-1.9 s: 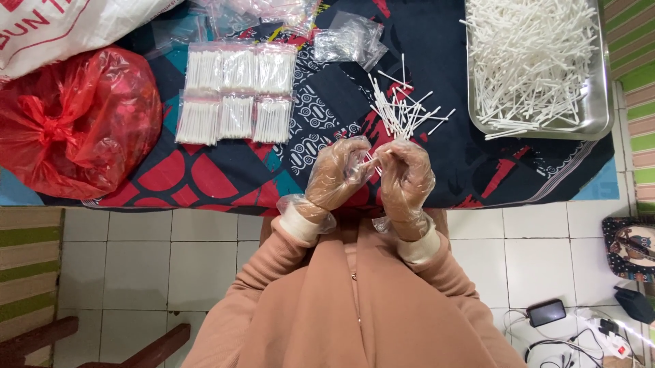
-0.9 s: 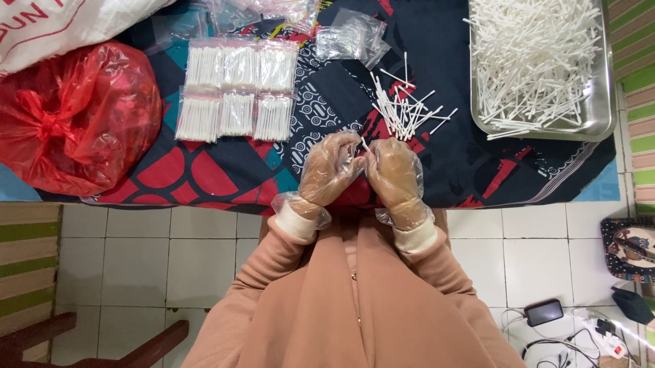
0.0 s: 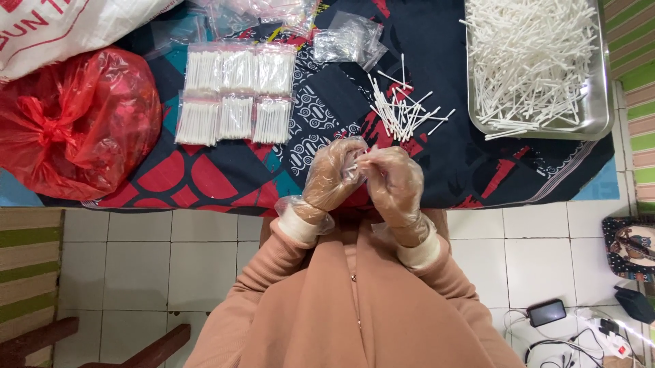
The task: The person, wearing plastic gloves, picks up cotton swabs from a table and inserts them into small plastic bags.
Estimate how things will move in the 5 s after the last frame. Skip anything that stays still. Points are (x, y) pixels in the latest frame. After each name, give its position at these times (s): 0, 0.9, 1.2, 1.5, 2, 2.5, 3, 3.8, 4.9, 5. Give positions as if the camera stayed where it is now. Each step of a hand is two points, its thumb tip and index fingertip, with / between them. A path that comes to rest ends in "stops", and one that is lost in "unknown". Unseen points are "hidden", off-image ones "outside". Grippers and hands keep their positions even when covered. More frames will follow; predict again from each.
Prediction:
small clear zip bag: (354, 166) (344, 157) (345, 158) (349, 158) (347, 159) (347, 159) (348, 161) (351, 164) (359, 135) (360, 132)
white cotton swab: hidden (370, 148) (371, 152) (371, 152) (369, 148) (367, 145) (377, 149) (360, 161) hidden hidden
left hand: (366, 165)/(366, 141) (362, 157)/(353, 137) (363, 159)/(356, 139) (365, 160)/(357, 139) (365, 157)/(359, 138) (364, 161)/(357, 142) (366, 161)/(359, 143) (371, 162)/(365, 144) (373, 148)/(369, 131) (375, 141)/(374, 124)
right hand: (359, 160)/(364, 160) (370, 149)/(372, 146) (384, 139)/(385, 124) (398, 142)/(405, 144) (364, 141)/(362, 138) (369, 148)/(367, 145) (392, 140)/(391, 127) (371, 157)/(380, 158) (379, 131)/(372, 115) (369, 138)/(370, 117)

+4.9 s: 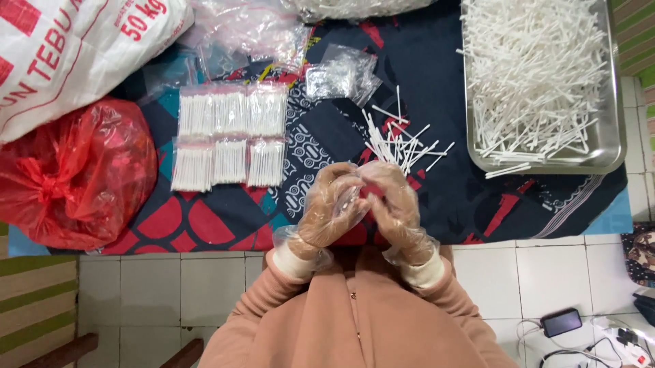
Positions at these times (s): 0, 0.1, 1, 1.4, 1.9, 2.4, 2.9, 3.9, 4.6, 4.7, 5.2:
small clear zip bag: (350, 192) (351, 189) (362, 152) (369, 161) (372, 168) (373, 165) (367, 160) (371, 164) (372, 169) stops
left hand: (366, 202)/(361, 183) (366, 199)/(365, 180) (356, 162)/(358, 163) (356, 165)/(353, 168) (369, 176)/(366, 170) (370, 170)/(367, 169) (358, 166)/(356, 165) (359, 170)/(359, 171) (376, 176)/(373, 165) (373, 177)/(372, 168) (365, 182)/(371, 174)
right hand: (370, 193)/(362, 175) (360, 196)/(361, 173) (364, 165)/(374, 170) (363, 167)/(368, 169) (370, 171)/(379, 167) (367, 168)/(380, 171) (361, 173)/(366, 170) (375, 164)/(386, 168) (369, 171)/(380, 170) (367, 173)/(380, 174) (368, 167)/(377, 172)

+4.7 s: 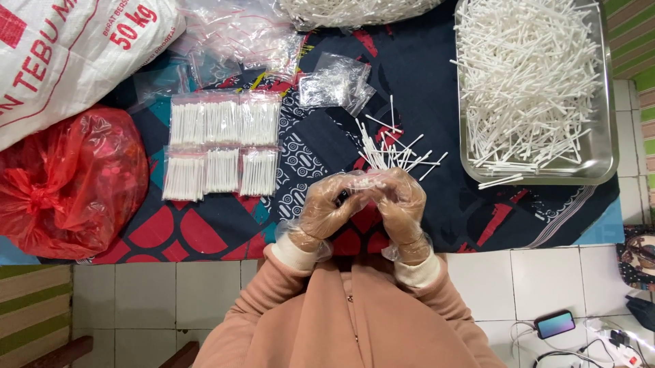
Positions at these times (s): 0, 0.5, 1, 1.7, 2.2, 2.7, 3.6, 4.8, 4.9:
small clear zip bag: (365, 183) (365, 186) (361, 187) (360, 201) (359, 215) (356, 229) (351, 216) (275, 217) (273, 215)
left hand: (365, 191)/(364, 182) (358, 195)/(363, 187) (368, 191)/(369, 181) (360, 197)/(359, 195) (353, 206)/(354, 208) (349, 218)/(349, 219) (350, 209)/(348, 207) (267, 219)/(271, 218) (254, 209)/(252, 204)
right hand: (359, 187)/(373, 187) (360, 181)/(370, 186) (372, 185)/(377, 179) (359, 197)/(360, 197) (363, 207)/(365, 211) (365, 220)/(364, 212) (347, 210)/(349, 211) (268, 226)/(269, 224) (269, 222)/(271, 218)

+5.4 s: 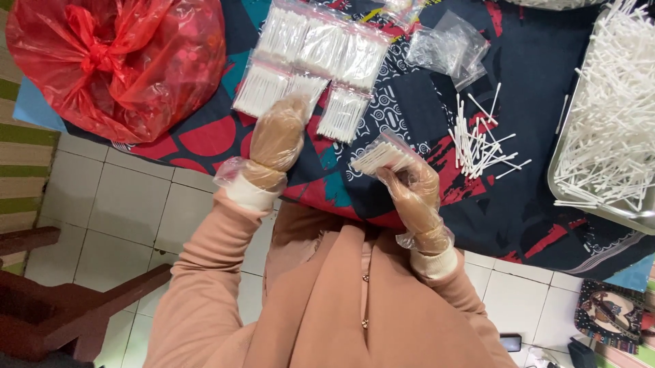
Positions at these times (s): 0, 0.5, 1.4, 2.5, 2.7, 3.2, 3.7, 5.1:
small clear zip bag: (382, 156) (380, 156) (357, 144) (312, 102) stops
left hand: (297, 119)/(305, 101) (315, 131)/(315, 104) (266, 117)/(256, 90) (296, 115)/(291, 102) (318, 119)/(314, 109) (441, 171)/(450, 125) (582, 208)/(609, 170) (635, 183)/(645, 178)
right hand: (377, 165)/(384, 153) (377, 165)/(381, 156) (355, 154)/(359, 145) (311, 116)/(327, 110) (331, 118)/(338, 100) (482, 162)/(501, 139) (625, 201)/outside (635, 178)/(628, 178)

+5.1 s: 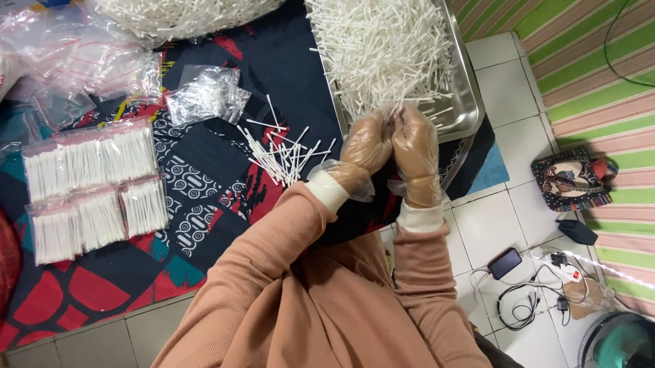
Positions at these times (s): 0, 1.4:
handful of white cotton swabs: (392, 110) (255, 156)
left hand: (395, 124)/(404, 112) (250, 170)/(246, 142)
right hand: (398, 117)/(397, 118) (281, 166)/(251, 145)

